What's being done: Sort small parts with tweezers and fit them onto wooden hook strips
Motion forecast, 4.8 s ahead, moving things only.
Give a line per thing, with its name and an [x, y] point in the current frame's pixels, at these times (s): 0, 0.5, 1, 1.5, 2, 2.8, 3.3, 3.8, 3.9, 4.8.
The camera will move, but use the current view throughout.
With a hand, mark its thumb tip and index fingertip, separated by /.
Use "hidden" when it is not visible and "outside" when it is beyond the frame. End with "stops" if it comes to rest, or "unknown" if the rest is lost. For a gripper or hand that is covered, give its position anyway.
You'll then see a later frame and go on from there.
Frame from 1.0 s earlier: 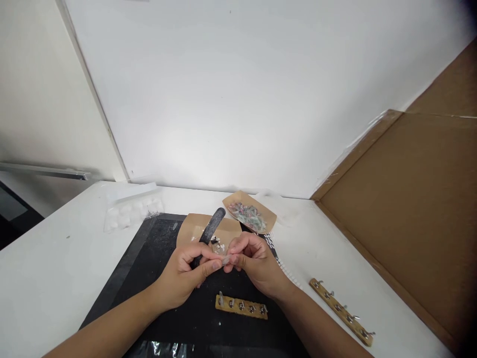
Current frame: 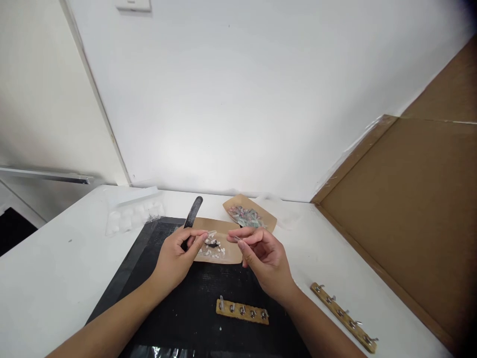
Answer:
black nail file: [191, 219] [195, 219] [204, 227] [204, 225] [205, 224] [215, 236] [220, 239] [219, 237] [219, 236] [217, 243]
small clear artificial nail tip: [238, 240] [233, 240] [219, 247] [260, 216] [266, 223] [233, 237] [229, 238] [223, 242] [231, 235] [222, 244]
left hand: [205, 235]/[206, 236] [206, 238]/[209, 237] [212, 249]/[215, 246] [207, 243]/[215, 229] [206, 248]/[207, 227] [212, 245]/[222, 236] [217, 250]/[211, 270] [215, 246]/[208, 268] [216, 245]/[216, 261] [215, 251]/[207, 271]
right hand: [240, 243]/[248, 246] [232, 240]/[231, 231] [224, 249]/[222, 244] [259, 219]/[260, 217] [268, 224]/[266, 220] [236, 239]/[233, 242] [231, 240]/[232, 246] [228, 240]/[230, 247] [233, 236]/[235, 243] [227, 241]/[230, 251]

